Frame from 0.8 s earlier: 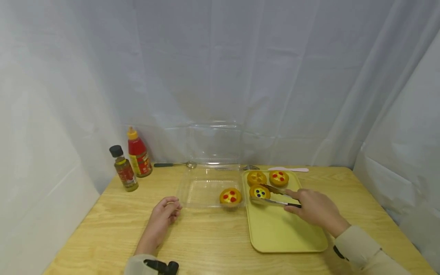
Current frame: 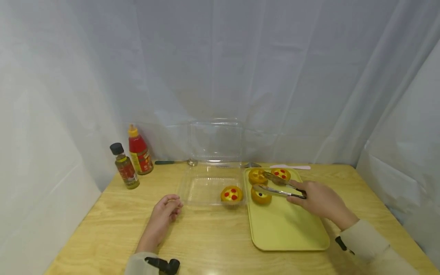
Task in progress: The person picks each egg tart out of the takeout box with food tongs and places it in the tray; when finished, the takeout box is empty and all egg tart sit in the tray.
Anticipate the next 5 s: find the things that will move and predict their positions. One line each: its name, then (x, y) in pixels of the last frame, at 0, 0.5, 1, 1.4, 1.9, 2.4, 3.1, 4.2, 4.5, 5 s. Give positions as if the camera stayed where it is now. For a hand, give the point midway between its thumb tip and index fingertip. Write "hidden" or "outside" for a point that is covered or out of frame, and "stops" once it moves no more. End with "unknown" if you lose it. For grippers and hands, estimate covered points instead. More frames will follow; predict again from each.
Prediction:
metal food tongs with black handle: (285, 189) (269, 185) (249, 189) (245, 190) (244, 192) (242, 192) (245, 185) (302, 190) (305, 194) (304, 197)
egg tart with red topping: (232, 195) (232, 195) (232, 195) (232, 195) (231, 193) (231, 194) (232, 185) (284, 186) (288, 189) (286, 192)
right hand: (278, 190) (262, 187) (244, 190) (239, 190) (238, 192) (235, 192) (238, 185) (291, 189) (295, 193) (294, 195)

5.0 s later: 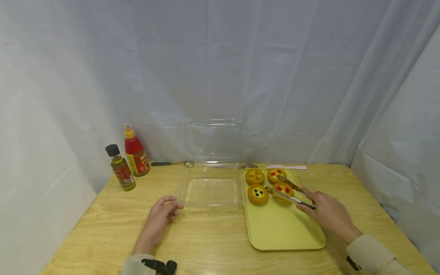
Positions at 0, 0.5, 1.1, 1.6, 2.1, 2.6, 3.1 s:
metal food tongs with black handle: (300, 196) (300, 194) (314, 191) (326, 190) (328, 195) (328, 200) (329, 203)
right hand: (291, 194) (292, 193) (305, 189) (315, 188) (320, 188) (319, 194) (318, 196)

